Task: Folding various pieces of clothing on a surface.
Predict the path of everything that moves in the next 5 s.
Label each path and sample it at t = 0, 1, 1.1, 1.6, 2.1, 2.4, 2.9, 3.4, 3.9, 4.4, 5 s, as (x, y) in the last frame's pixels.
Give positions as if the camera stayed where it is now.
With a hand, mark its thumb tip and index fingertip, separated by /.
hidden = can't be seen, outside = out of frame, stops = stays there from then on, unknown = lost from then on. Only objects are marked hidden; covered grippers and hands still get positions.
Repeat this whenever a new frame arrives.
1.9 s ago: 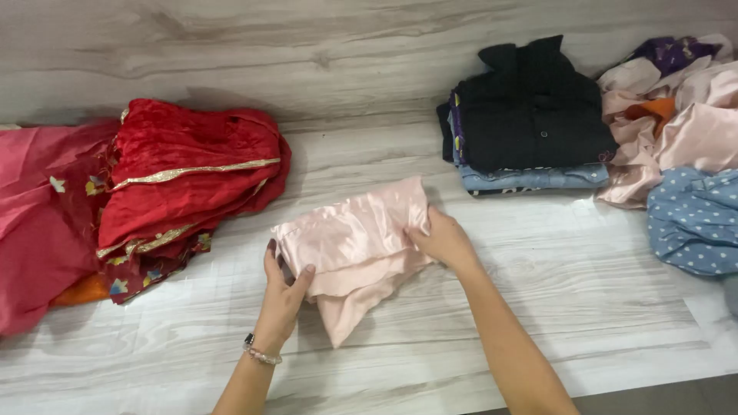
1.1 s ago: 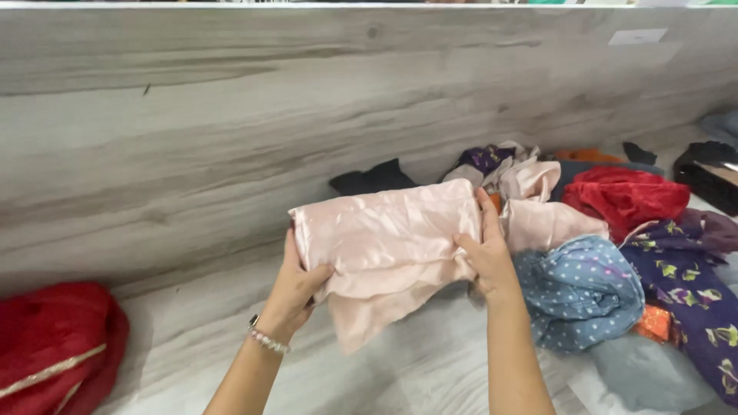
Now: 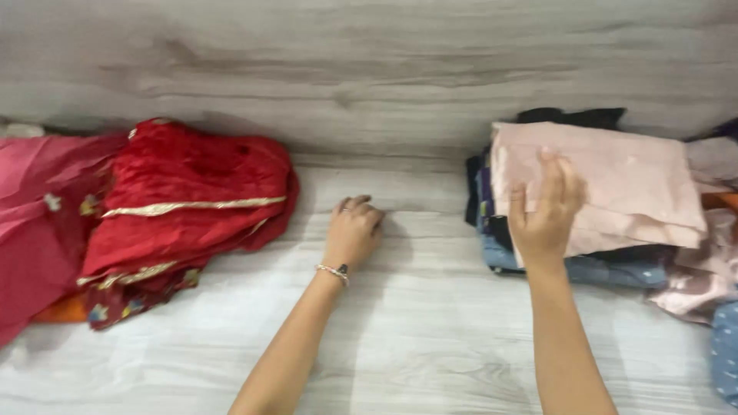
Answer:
maroon floral satin garment: (121, 288) (115, 251) (39, 241) (359, 318) (349, 305) (357, 308) (369, 331) (396, 337) (381, 334) (387, 347) (392, 382)
red garment with gold trim: (190, 198) (225, 204) (215, 217) (189, 255) stops
left hand: (377, 223)/(380, 216) (66, 243)/(80, 240) outside (359, 368)/(360, 347) (305, 309)/(296, 261) (266, 289)/(277, 265) (316, 402)/(335, 368) (305, 350)/(310, 335) (280, 313)/(281, 320) (312, 358)/(320, 336) (319, 364)/(322, 307)
right hand: (515, 181)/(539, 156) (289, 233)/(269, 211) (293, 241)/(272, 218) (427, 258)/(431, 236) (423, 303)/(414, 284) (484, 293)/(489, 257) (418, 395)/(407, 384) outside/(414, 393) (451, 395)/(443, 382) (467, 325)/(464, 307) (487, 335)/(485, 328)

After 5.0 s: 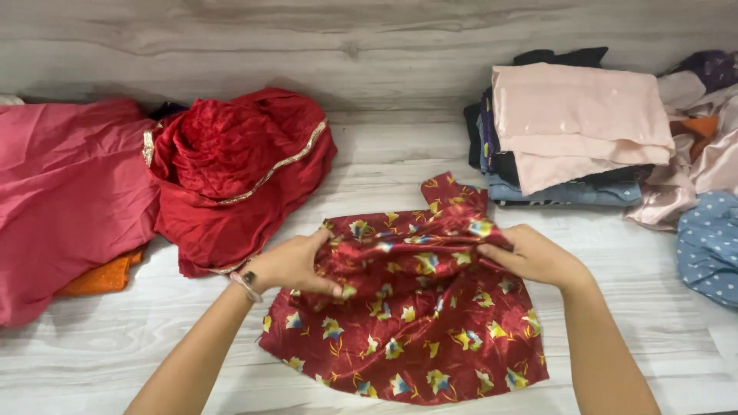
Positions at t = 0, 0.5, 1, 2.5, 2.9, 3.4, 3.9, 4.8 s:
maroon floral satin garment: (404, 302) (413, 117) (404, 267) (389, 304) (383, 280) (383, 276) (387, 281) (382, 238)
left hand: (337, 292)/(331, 244) (296, 111)/(296, 87) (225, 412)/(228, 406) (348, 210)/(346, 182) (269, 198)/(267, 178) (326, 208)/(331, 187) (328, 210)/(325, 189) (312, 332)/(318, 325)
right hand: (484, 253)/(481, 249) (567, 81)/(548, 73) (574, 339)/(553, 329) (427, 229)/(426, 207) (471, 199)/(469, 193) (451, 226)/(444, 196) (459, 206)/(458, 190) (479, 339)/(464, 324)

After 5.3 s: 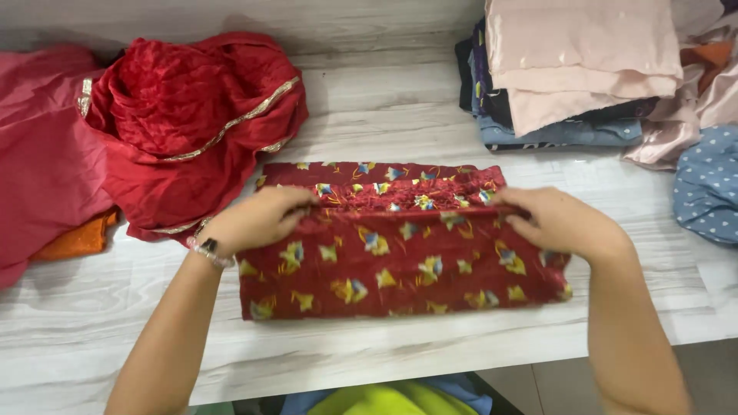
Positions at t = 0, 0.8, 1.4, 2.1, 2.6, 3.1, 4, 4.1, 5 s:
maroon floral satin garment: (398, 242) (416, 218) (399, 232) (441, 238) (415, 239) (437, 230) (405, 224) (415, 227) (612, 15)
left hand: (300, 214)/(315, 200) (306, 228)/(272, 189) (264, 225)/(254, 182) (358, 244)/(348, 214) (309, 236)/(312, 198) (458, 293)/(466, 237) (354, 262)/(337, 224) (354, 260)/(345, 235) (519, 71)/(510, 33)
right hand: (511, 222)/(493, 203) (351, 245)/(360, 196) (317, 246)/(331, 198) (394, 215)/(417, 168) (354, 251)/(367, 198) (466, 185)/(468, 161) (428, 233)/(431, 198) (435, 235)/(436, 198) (563, 65)/(593, 27)

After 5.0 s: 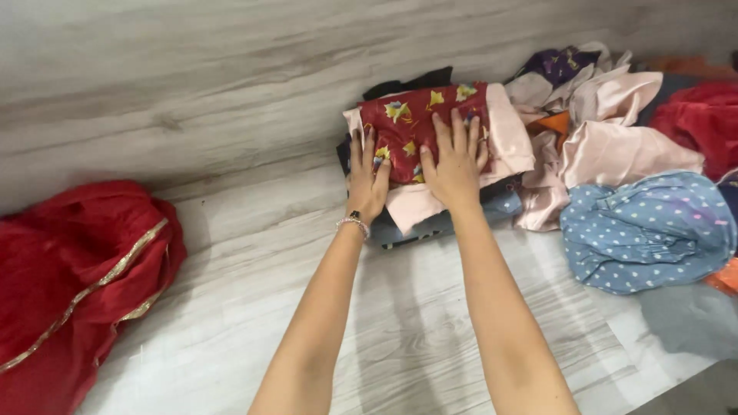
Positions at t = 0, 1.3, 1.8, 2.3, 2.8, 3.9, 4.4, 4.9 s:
maroon floral satin garment: (421, 129) (410, 164) stops
red garment with gold trim: (81, 282) (116, 285) (195, 286) (323, 274) (278, 305) (283, 273) (290, 266) (331, 318)
left hand: (387, 161)/(370, 129) (197, 329)/(199, 306) (280, 377)/(288, 356) (256, 358)/(192, 301) (33, 360)/(29, 323) outside (284, 370)/(264, 320) outside/(188, 366)
right hand: (423, 151)/(437, 115) (181, 310)/(165, 274) (285, 251)/(277, 237) (352, 272)/(360, 232) outside (476, 259)/(496, 228) (335, 355)/(339, 333) (523, 314)/(513, 300)

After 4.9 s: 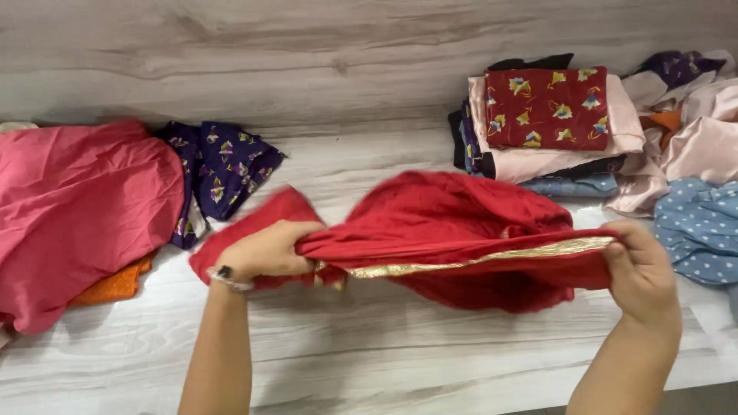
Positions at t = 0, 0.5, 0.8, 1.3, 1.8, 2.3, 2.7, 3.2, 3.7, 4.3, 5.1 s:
red garment with gold trim: (432, 242) (406, 275) (401, 275) (386, 283) (387, 284) (381, 282) (388, 282) (338, 239) (326, 251) (320, 256) (326, 242)
left hand: (314, 267)/(335, 244) (330, 231)/(324, 214) (297, 254)/(307, 222) (262, 230)/(266, 209) (316, 316)/(330, 280) (206, 197)/(213, 191) (343, 292)/(336, 246) (216, 207)/(211, 185) (351, 320)/(335, 287) (346, 355)/(354, 339) (321, 279)/(324, 268)
right hand: (611, 244)/(602, 235) (431, 249)/(432, 218) (445, 267)/(437, 258) (470, 233)/(464, 215) (413, 308)/(390, 304) (534, 269)/(523, 264) (410, 283)/(402, 234) (407, 326)/(379, 321) (379, 246)/(374, 204) (417, 206)/(418, 199) (340, 319)/(344, 269)

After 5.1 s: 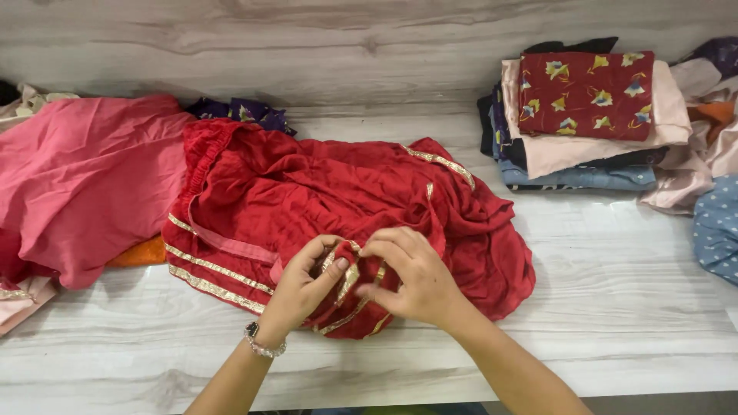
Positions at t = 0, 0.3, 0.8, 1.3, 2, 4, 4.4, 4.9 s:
red garment with gold trim: (352, 225) (350, 225) (350, 227) (350, 224) (358, 238) (304, 230) (309, 222) (299, 225)
left hand: (345, 262)/(348, 251) (329, 253)/(338, 240) (285, 207)/(291, 188) (357, 277)/(367, 226) (320, 199)/(315, 169) (86, 308)/(61, 247) (312, 161)/(302, 123) (348, 198)/(337, 157)
right hand: (362, 301)/(369, 252) (397, 263)/(387, 249) (383, 255)/(374, 240) (376, 299)/(358, 285) (502, 314)/(495, 316) (624, 186)/(628, 165) (404, 241)/(384, 237) (453, 205)/(426, 204)

